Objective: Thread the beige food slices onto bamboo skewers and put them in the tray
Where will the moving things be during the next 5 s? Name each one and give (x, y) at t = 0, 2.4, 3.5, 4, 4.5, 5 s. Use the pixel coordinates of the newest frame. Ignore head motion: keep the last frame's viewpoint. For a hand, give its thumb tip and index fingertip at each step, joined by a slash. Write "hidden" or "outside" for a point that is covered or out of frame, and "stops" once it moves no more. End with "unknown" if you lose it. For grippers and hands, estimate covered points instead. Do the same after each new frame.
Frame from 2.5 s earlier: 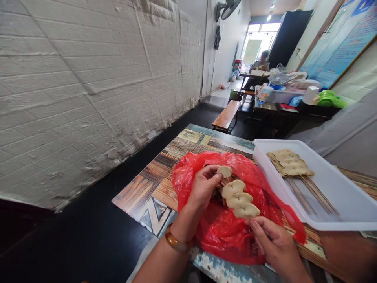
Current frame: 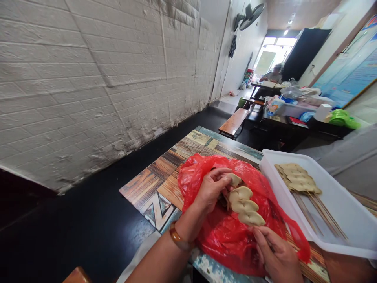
left hand: (233, 177)/(232, 174) (239, 181)/(240, 183) (237, 179)/(244, 185) (242, 186)/(243, 184) (246, 190)/(243, 187) (244, 187)/(243, 184)

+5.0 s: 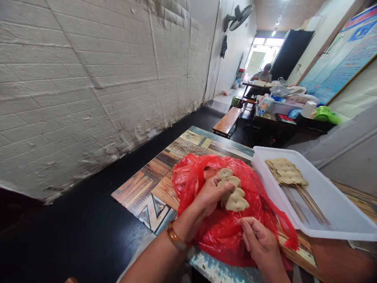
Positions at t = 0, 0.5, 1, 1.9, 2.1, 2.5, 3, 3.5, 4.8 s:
bamboo skewer with beige slices: (236, 200) (234, 199) (231, 192) (295, 169) (287, 169) (284, 169) (288, 173) stops
left hand: (235, 184)/(235, 181) (227, 174)/(229, 170) (234, 176)/(231, 173) (243, 187)/(241, 184) (243, 186)/(241, 185) (243, 186)/(242, 185) (244, 188)/(243, 185) (253, 217)/(248, 206) (279, 274)/(284, 279)
right hand: (242, 222)/(240, 234) (241, 222)/(238, 231) (243, 216)/(238, 220) (322, 190)/(312, 192) (302, 180)/(296, 184) (289, 181)/(290, 183) (332, 190)/(317, 188) (308, 264)/(299, 245) outside/(298, 276)

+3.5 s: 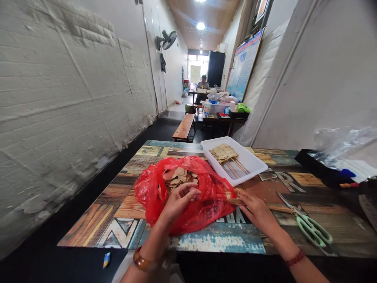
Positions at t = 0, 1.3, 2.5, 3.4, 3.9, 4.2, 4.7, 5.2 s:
thin bamboo skewer: hidden (233, 218) (232, 220) (203, 221) (189, 223) (207, 205) (207, 198) (210, 197)
left hand: (197, 190)/(197, 186) (224, 219)/(227, 220) (216, 222)/(216, 228) (165, 227)/(165, 233) (170, 214)/(173, 217) (177, 190)/(179, 189) (183, 172)/(179, 172) (187, 175)/(182, 179)
right hand: (242, 205)/(237, 197) (239, 221)/(238, 215) (237, 223)/(238, 220) (228, 238)/(221, 231) (190, 223)/(186, 226) (197, 194)/(196, 197) (201, 189)/(198, 193) (203, 188)/(200, 192)

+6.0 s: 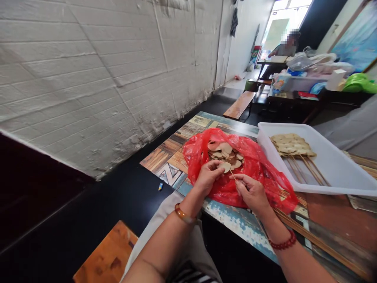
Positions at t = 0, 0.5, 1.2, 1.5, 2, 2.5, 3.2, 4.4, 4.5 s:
left hand: (225, 169)/(224, 166) (220, 165)/(218, 165) (221, 166)/(219, 164) (223, 167)/(220, 165) (225, 168)/(223, 167) (226, 171)/(224, 169) (223, 167)/(222, 171) stops

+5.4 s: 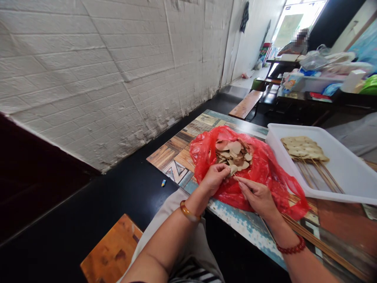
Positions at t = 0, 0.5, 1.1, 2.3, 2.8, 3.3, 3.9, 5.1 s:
thin bamboo skewer: (246, 193) (246, 192) (248, 194) (244, 194) (251, 193) (253, 194) (252, 194) (257, 194)
beige food slice: (232, 169) (233, 168) (235, 169) (232, 170) (240, 167) (242, 168) (241, 168) (245, 167)
left hand: (234, 169)/(230, 174) (235, 170)/(231, 174) (234, 171)/(233, 173) (236, 171)/(228, 177) (229, 164)/(231, 164) unknown
right hand: (240, 184)/(233, 178) (240, 183)/(233, 178) (240, 182)/(235, 182) (239, 183)/(237, 190) (244, 177)/(241, 182) (246, 176)/(244, 183) (245, 176)/(242, 182) (249, 177)/(245, 181)

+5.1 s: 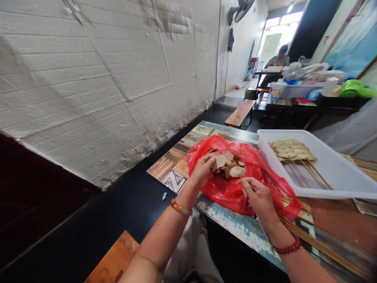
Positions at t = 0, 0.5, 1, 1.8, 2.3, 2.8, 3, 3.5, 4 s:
thin bamboo skewer: (250, 197) (241, 201) (241, 203) (242, 204) (241, 201) stops
beige food slice: (237, 171) (225, 181) stops
beige food slice: (220, 161) (219, 170) (219, 169) (223, 172) stops
left hand: (217, 157)/(217, 160) (220, 171)/(219, 167) (220, 172)/(218, 164) (221, 176)/(223, 166) (220, 173)/(217, 164) (218, 171)/(216, 164) (218, 170)/(215, 163) (218, 171)/(216, 163) (221, 173)/(217, 163)
right hand: (241, 181)/(239, 185) (231, 189)/(228, 192) (231, 190)/(229, 193) (231, 190)/(229, 193) (231, 189)/(229, 193) (231, 189)/(229, 191) stops

